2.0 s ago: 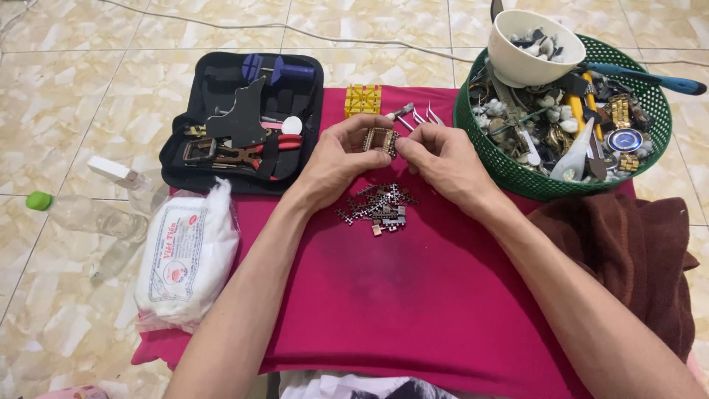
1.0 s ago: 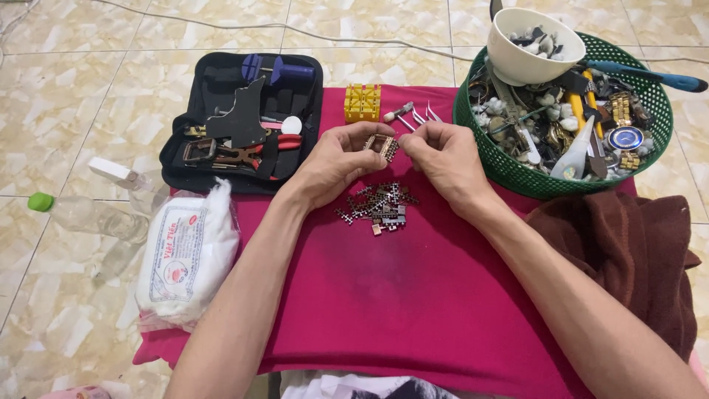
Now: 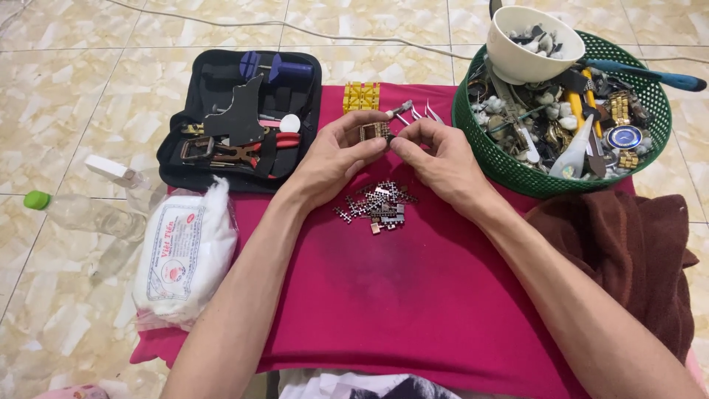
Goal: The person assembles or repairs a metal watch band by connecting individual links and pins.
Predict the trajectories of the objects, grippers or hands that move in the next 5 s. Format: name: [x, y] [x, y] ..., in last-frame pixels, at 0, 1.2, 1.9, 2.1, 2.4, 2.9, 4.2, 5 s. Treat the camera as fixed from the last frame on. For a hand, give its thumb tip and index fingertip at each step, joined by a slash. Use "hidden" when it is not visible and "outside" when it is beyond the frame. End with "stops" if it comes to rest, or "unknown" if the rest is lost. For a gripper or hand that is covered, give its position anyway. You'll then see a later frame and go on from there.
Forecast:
gold rectangular watch case with link ends: [374, 132] [383, 139] [384, 139] [383, 138] [383, 137] [383, 139] [382, 147] [382, 146]
right hand: [397, 147]/[396, 148] [402, 147]/[402, 154] [397, 146]/[405, 159] [401, 142]/[408, 156] [399, 148]/[404, 159] [403, 143]/[407, 154] [390, 152]/[399, 163] [385, 155]/[393, 163]

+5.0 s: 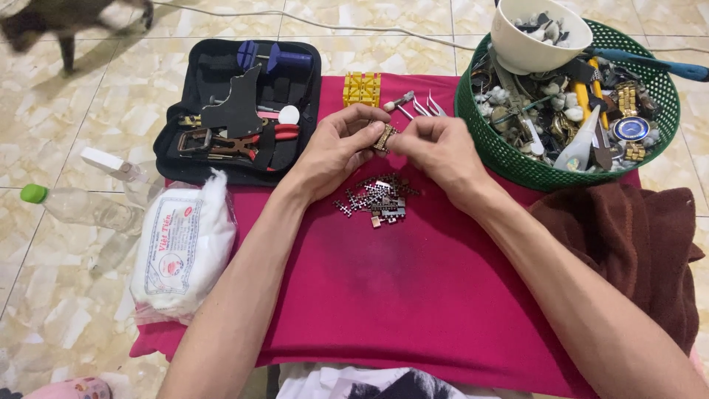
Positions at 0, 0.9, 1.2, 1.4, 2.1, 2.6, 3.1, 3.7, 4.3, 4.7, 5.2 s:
small dark piece of sandpaper: hidden [404, 118] [402, 128] [397, 132] [401, 125] [399, 126] [395, 133] [394, 136] [394, 139] stops
right hand: [386, 145]/[395, 154] [406, 124]/[400, 111] [402, 135]/[408, 120] [395, 139]/[401, 125] [400, 131]/[403, 118] [402, 130]/[408, 116] [397, 132]/[401, 120] [401, 130]/[404, 118] [400, 132]/[402, 121] [393, 138]/[394, 127] [393, 136]/[395, 124]

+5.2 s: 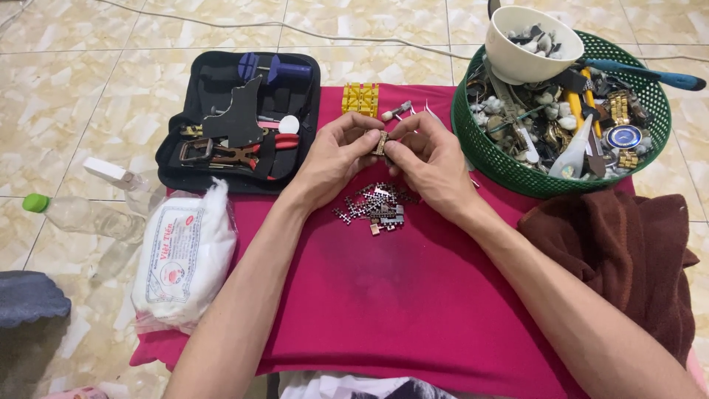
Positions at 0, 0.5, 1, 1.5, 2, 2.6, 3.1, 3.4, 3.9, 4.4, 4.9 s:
small dark piece of sandpaper: [387, 150] [391, 146] [391, 142] [394, 145] [394, 146] [395, 147] [395, 149] stops
left hand: [379, 131]/[383, 122] [382, 133]/[385, 121] [381, 134]/[384, 122] [378, 133]/[382, 119] [376, 132]/[381, 120] [384, 140]/[386, 127] [392, 154]/[390, 124] [396, 163]/[390, 117] stops

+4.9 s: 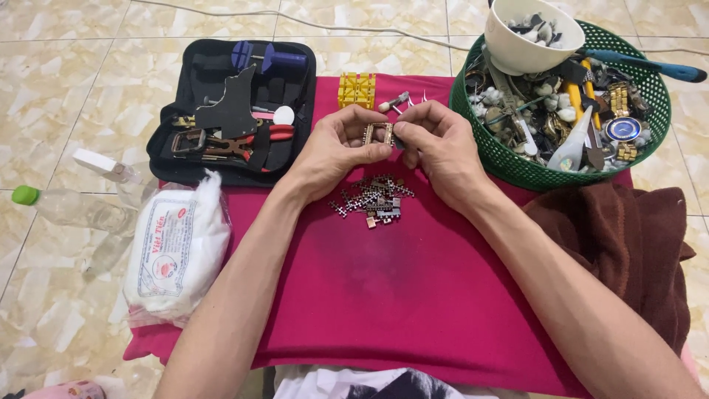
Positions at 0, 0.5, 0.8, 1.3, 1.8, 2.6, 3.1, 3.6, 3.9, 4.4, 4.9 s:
small dark piece of sandpaper: [399, 142] [398, 142] [405, 132] [398, 143] [399, 141] [395, 141] [395, 142] [393, 144] [395, 138] [407, 122] hidden
right hand: [397, 130]/[398, 120] [397, 129]/[402, 117] [407, 119]/[410, 109] [399, 134]/[402, 124] [403, 128]/[412, 121] [396, 133]/[408, 126] [395, 130]/[407, 125] [394, 132]/[397, 117] [398, 126]/[393, 122] [419, 110]/[416, 108] [401, 123]/[396, 109]

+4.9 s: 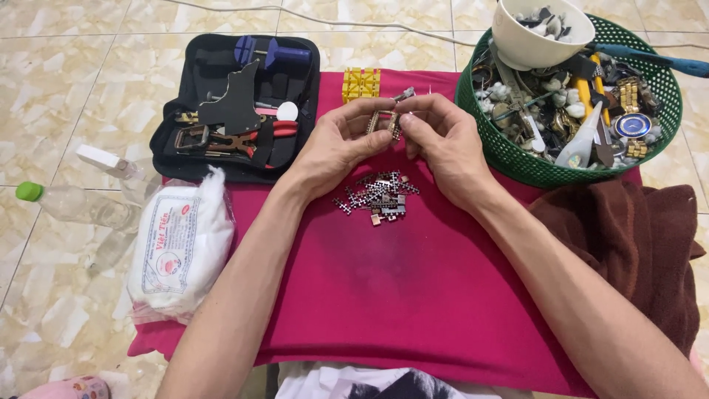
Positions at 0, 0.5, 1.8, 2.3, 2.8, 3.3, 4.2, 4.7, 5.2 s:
gold rectangular watch case with link ends: [383, 124] [381, 124] [380, 135] [385, 133] [383, 132] [381, 132] [379, 134] stops
left hand: [394, 137]/[392, 101] [391, 135]/[391, 100] [380, 115]/[385, 108] stops
right hand: [404, 119]/[398, 104] [405, 114]/[406, 131] [390, 131]/[398, 147] [389, 141]/[397, 156] [392, 132]/[398, 149] [390, 130]/[393, 147] [393, 127]/[397, 143] [389, 134]/[394, 150] [394, 128]/[398, 146]

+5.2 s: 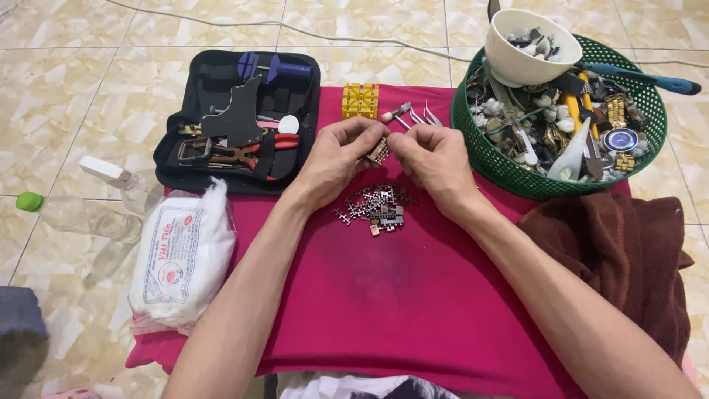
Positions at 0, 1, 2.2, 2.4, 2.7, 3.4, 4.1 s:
right hand: [395, 142]/[398, 159] [378, 163]/[387, 177] [385, 150]/[387, 167] stops

